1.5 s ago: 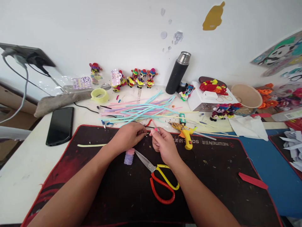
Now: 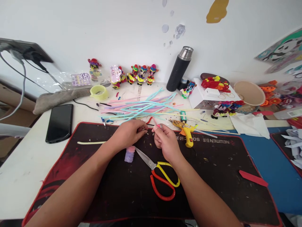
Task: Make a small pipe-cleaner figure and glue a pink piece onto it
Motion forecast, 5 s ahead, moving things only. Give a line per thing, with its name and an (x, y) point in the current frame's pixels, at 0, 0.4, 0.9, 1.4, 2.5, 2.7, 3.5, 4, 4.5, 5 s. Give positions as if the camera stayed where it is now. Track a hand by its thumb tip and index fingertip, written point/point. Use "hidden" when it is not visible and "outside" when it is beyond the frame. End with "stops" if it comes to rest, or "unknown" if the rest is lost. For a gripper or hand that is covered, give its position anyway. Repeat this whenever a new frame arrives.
left hand: (145, 131)/(147, 131) (146, 133)/(145, 135) (146, 128)/(149, 130) (151, 129)/(152, 133) (150, 130)/(149, 133) (151, 129)/(151, 132) (152, 130)/(152, 132) (149, 130)/(148, 132) stops

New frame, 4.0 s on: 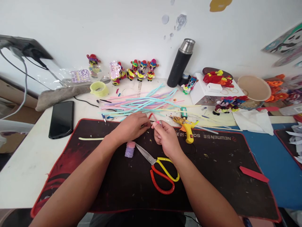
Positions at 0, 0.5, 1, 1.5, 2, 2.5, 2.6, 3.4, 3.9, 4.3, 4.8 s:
left hand: (149, 126)/(148, 128) (148, 127)/(148, 130) (147, 127)/(148, 130) (151, 135)/(153, 137) (152, 131)/(151, 133) (148, 126)/(148, 129) (148, 126)/(148, 129) (148, 124)/(146, 127) (150, 126)/(148, 130) stops

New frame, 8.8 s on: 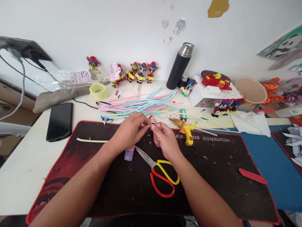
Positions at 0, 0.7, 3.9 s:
right hand: (151, 124)/(156, 131) (151, 125)/(156, 132) (148, 131)/(152, 138)

